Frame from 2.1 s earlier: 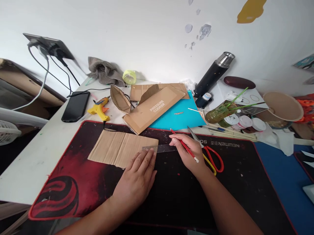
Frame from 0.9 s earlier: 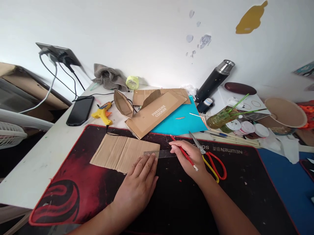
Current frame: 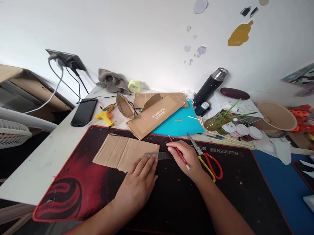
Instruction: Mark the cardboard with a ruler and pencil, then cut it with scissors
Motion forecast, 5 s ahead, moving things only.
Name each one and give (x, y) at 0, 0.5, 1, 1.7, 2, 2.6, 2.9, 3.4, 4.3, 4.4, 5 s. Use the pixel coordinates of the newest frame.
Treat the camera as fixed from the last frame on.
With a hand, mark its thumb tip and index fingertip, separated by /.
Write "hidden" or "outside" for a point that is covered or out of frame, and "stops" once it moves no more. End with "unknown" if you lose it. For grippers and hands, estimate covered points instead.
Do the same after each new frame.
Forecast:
red pencil: (179, 153) (179, 153) (179, 154) (178, 154) (179, 153) (179, 152) (179, 152) (180, 152) (180, 151) (180, 151) (186, 151)

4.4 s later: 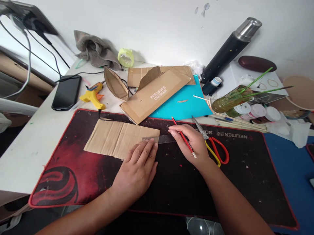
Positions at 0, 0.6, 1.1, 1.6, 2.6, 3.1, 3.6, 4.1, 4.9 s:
red pencil: (184, 137) (192, 138) (197, 135) (196, 135) (193, 136) (190, 139) (190, 136) (189, 136) (179, 136)
right hand: (173, 131)/(168, 130) (178, 129)/(172, 127) (182, 130)/(174, 135) (181, 130)/(173, 134) (180, 129)/(172, 130) (178, 130)/(170, 127) (179, 130)/(174, 125) (178, 130)/(174, 126) (168, 137)/(166, 127)

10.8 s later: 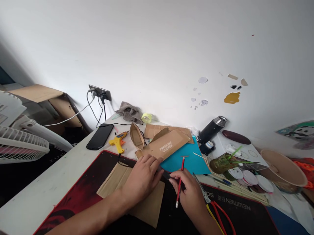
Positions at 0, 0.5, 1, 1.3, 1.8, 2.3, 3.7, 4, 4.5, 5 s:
red pencil: (181, 182) (178, 184) (179, 182) (180, 181) (180, 180) (179, 181) (185, 178) (189, 177) (191, 180) (188, 178)
metal ruler: (164, 174) (161, 171) (161, 171) (160, 171) (159, 170) (158, 171) (163, 182) stops
cardboard boat hull: (137, 136) (137, 136) (137, 136) (137, 136) (137, 136) (137, 136) (158, 143) (174, 157) (174, 158) (163, 142)
left hand: (161, 168)/(164, 160) (157, 164)/(162, 164) (155, 163)/(161, 160) (153, 162)/(158, 159) (154, 162)/(159, 159) (151, 160)/(157, 155) (152, 142)/(147, 148) (166, 154)/(162, 162) (172, 162)/(170, 161) (165, 152)/(160, 151)
right hand: (172, 176)/(170, 177) (168, 175)/(167, 180) (169, 177)/(168, 181) (171, 176)/(169, 180) (171, 174)/(169, 179) (170, 176)/(168, 180) (175, 173)/(173, 168) (178, 170)/(176, 166) (181, 170)/(175, 166) (180, 170)/(173, 169)

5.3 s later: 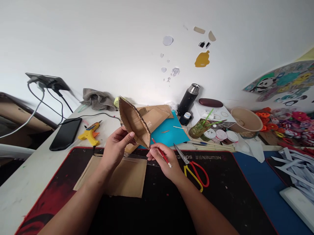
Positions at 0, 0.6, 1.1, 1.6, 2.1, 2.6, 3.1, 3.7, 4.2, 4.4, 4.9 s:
red pencil: (161, 153) (162, 152) (161, 155) (161, 156) (161, 160) (161, 161) (162, 163) (161, 161) (160, 159) (161, 160) (161, 164)
left hand: (135, 133)/(132, 133) (137, 134)/(133, 134) (137, 133)/(133, 134) (138, 134)/(138, 136) (136, 134)/(140, 132) (134, 137)/(139, 133) (134, 137)/(140, 132) (131, 134)/(135, 132) (132, 136)/(137, 131) (134, 137)/(139, 131) (134, 137)/(139, 133)
right hand: (151, 148)/(148, 150) (151, 148)/(150, 152) (150, 150)/(150, 154) (152, 150)/(151, 156) (152, 151)/(152, 159) (152, 153)/(152, 160) (152, 154)/(153, 161) (151, 153)/(150, 160) (151, 152)/(150, 157) (152, 152)/(151, 159) (151, 154)/(153, 163)

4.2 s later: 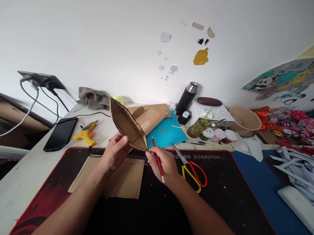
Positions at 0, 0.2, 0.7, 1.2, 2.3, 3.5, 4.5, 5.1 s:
red pencil: (158, 159) (158, 160) (159, 164) (156, 164) (167, 154) (168, 153) (151, 167) (151, 169)
cardboard boat hull: (128, 125) (130, 125) (132, 126) (127, 123) (144, 133) (147, 131) (122, 129) (127, 129)
left hand: (128, 137)/(134, 131) (130, 137)/(136, 131) (130, 137)/(136, 133) (125, 132)/(133, 129) (136, 141)/(146, 141) (143, 143)/(145, 139) (134, 134)/(130, 134) (137, 136)/(132, 135)
right hand: (148, 153)/(147, 157) (149, 152)/(148, 159) (149, 155)/(151, 164) (145, 157)/(144, 163) (153, 144)/(150, 147) (155, 142)/(152, 144) (134, 161)/(136, 160) (137, 161)/(138, 163)

